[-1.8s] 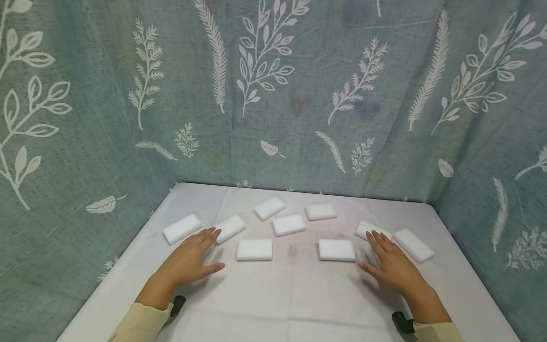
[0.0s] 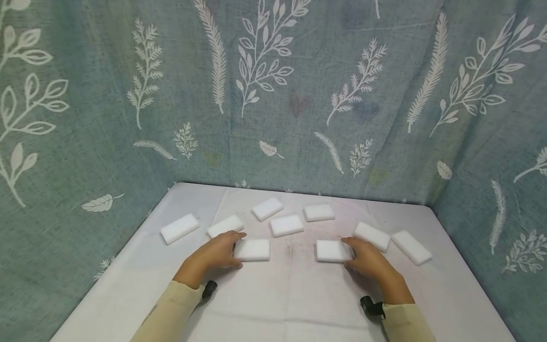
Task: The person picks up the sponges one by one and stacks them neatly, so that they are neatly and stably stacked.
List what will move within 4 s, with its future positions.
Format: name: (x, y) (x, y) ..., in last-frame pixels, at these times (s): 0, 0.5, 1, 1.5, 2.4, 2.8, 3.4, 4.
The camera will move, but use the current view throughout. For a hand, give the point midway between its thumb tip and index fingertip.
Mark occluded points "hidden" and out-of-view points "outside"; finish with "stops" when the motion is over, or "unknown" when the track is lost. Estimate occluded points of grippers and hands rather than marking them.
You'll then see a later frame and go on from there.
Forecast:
white rectangular sponge: (252, 250) (253, 250) (261, 249) (280, 253) (292, 260) (292, 261) (290, 262) (288, 267)
white rectangular sponge: (334, 251) (334, 250) (333, 251) (331, 248) (328, 249) (323, 248) (309, 251) (301, 254)
left hand: (235, 249) (233, 249) (241, 246) (259, 252) (272, 258) stops
right hand: (332, 251) (333, 250) (333, 251) (330, 248) (328, 248) (323, 248) (309, 253) (300, 255)

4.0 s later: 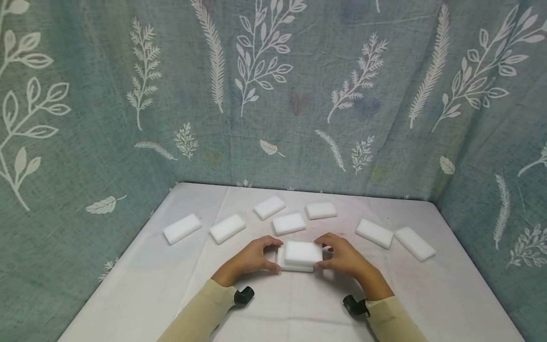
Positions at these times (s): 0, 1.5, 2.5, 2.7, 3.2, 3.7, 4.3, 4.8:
right hand: (303, 254) (298, 255) (298, 255) (298, 255) (297, 256) (297, 256) (306, 250) (335, 235)

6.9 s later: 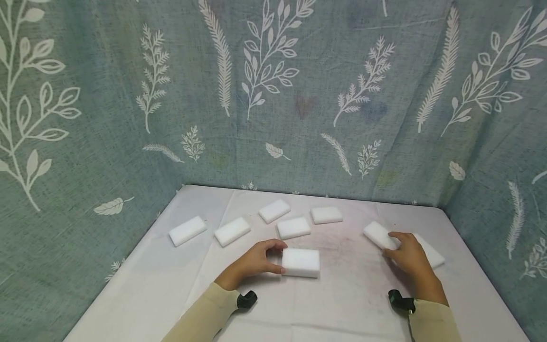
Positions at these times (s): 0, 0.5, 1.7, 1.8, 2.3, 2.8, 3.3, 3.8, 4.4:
white rectangular sponge: (381, 237) (357, 235) (324, 245) (322, 245) (314, 246) (305, 251) stops
right hand: (376, 242) (352, 237) (321, 248) (319, 248) (311, 249) (304, 253) stops

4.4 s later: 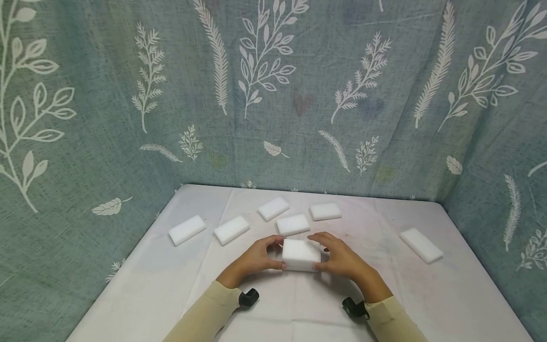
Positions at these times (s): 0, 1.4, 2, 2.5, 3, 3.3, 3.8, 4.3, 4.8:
right hand: (300, 252) (302, 253) (303, 252) (311, 249) (361, 229) (384, 231) (403, 238) (411, 246) (415, 247)

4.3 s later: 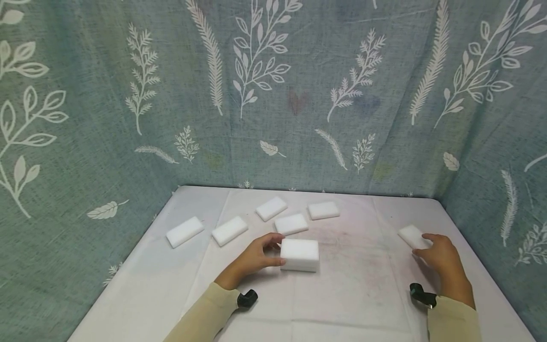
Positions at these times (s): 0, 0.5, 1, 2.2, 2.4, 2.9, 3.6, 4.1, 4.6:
white rectangular sponge: (415, 238) (415, 240) (408, 235) (371, 230) (368, 230) (355, 231) (342, 234) (331, 234) (321, 235)
right hand: (409, 243) (413, 244) (404, 239) (367, 234) (364, 233) (352, 234) (341, 237) (332, 237) (322, 239)

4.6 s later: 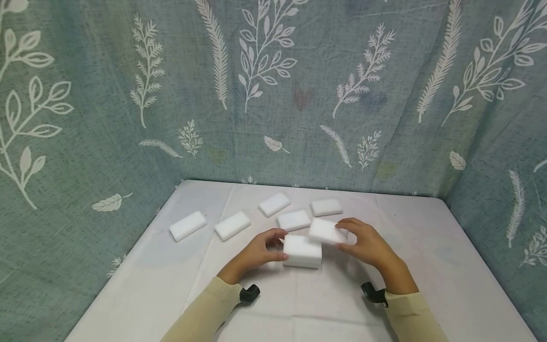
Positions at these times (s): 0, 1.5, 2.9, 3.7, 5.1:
white rectangular sponge: (328, 232) (306, 241) stops
right hand: (325, 235) (304, 243) (300, 246) (303, 239) (302, 241)

